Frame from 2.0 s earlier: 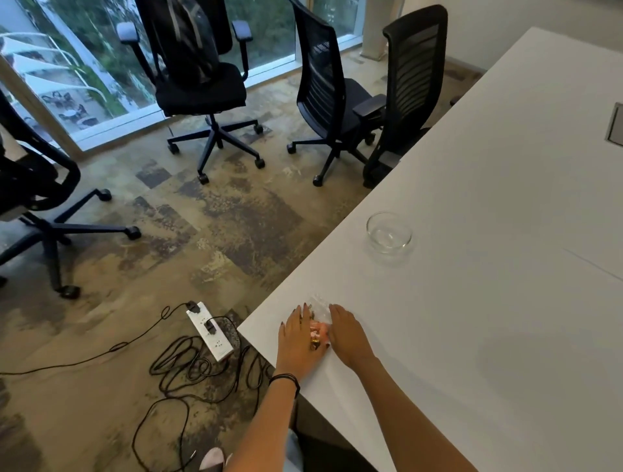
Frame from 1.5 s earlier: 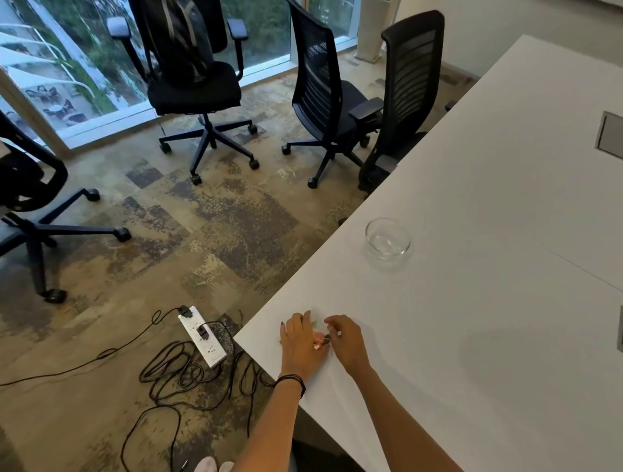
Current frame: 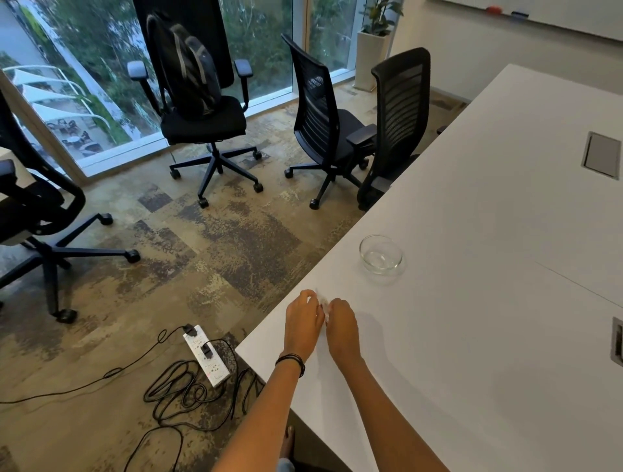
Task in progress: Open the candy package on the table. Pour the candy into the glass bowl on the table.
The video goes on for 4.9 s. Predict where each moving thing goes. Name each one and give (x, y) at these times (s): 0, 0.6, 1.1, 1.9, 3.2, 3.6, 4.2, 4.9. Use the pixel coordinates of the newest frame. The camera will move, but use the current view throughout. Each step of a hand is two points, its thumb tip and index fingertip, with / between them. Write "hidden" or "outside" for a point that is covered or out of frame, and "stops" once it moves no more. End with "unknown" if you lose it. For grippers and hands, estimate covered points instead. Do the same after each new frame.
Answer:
clear plastic candy bag: (324, 309) (330, 292) (341, 285) (379, 259) (395, 258) (389, 257) (392, 251) (395, 243)
bunch of wrapped candies: hidden hidden (340, 298) (366, 272) (391, 263) (386, 262) (387, 258) (385, 257)
left hand: (318, 303)/(319, 303) (327, 280)/(326, 285) (331, 270)/(328, 283) (371, 242)/(366, 254) (396, 252)/(388, 253) (387, 252)/(381, 246) (374, 243)/(380, 245) (382, 234)/(385, 236)
right hand: (323, 310)/(331, 302) (335, 291)/(336, 286) (340, 274)/(337, 286) (407, 255)/(399, 253) (398, 271)/(394, 268) (398, 267)/(392, 264) (397, 266)/(406, 256) (417, 250)/(412, 249)

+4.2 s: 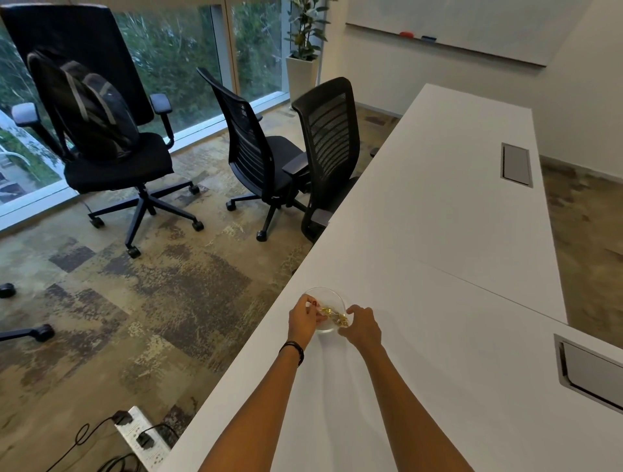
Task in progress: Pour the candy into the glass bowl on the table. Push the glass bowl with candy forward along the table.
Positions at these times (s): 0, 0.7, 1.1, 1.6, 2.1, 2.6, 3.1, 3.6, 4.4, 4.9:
clear plastic candy bag: (331, 312) (332, 305) (335, 291) (324, 314) (289, 396) (235, 470) (223, 463) stops
small glass bowl: (324, 308) (324, 308) (324, 308) (324, 308) (324, 308) (324, 308) (324, 308) (324, 308) (325, 309) (375, 306)
bunch of wrapped candies: (330, 313) (327, 314) (322, 315) (322, 315) (322, 315) (322, 315) (322, 315) (322, 315) (325, 313) (372, 310)
left hand: (311, 305)/(317, 306) (317, 295)/(321, 296) (317, 278)/(320, 279) (315, 319)/(311, 304) (272, 405)/(276, 381) outside/(214, 457) (199, 426)/(216, 407) (295, 331)/(298, 321) (302, 299)/(313, 299) (353, 292)/(362, 285)
right hand: (338, 329)/(348, 313) (357, 308)/(352, 306) (361, 281)/(358, 283) (344, 333)/(338, 325) (304, 383)/(317, 361) (255, 465)/(254, 453) (296, 412)/(300, 395) (345, 346)/(345, 336) (356, 303)/(341, 305) (412, 304)/(392, 300)

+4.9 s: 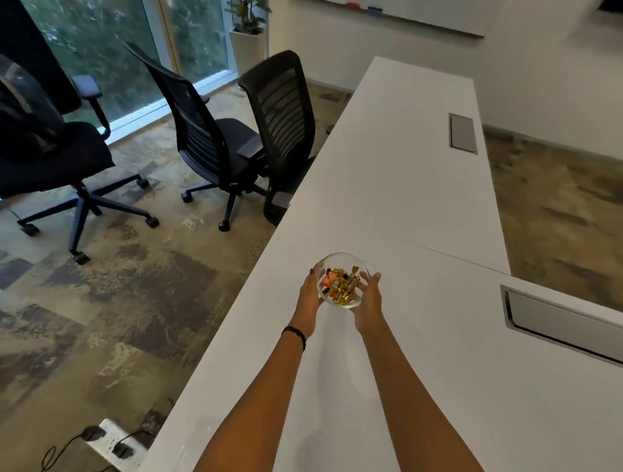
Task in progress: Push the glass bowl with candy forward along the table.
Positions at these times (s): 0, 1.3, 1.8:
small glass bowl: (342, 280) (519, 370) (507, 370)
bunch of wrapped candies: (340, 285) (515, 374) (505, 375)
left hand: (319, 269)/(327, 262) (505, 347)/(505, 345) (491, 350)/(488, 348)
right hand: (376, 274)/(358, 273) (559, 381)/(531, 371) (545, 379)/(519, 371)

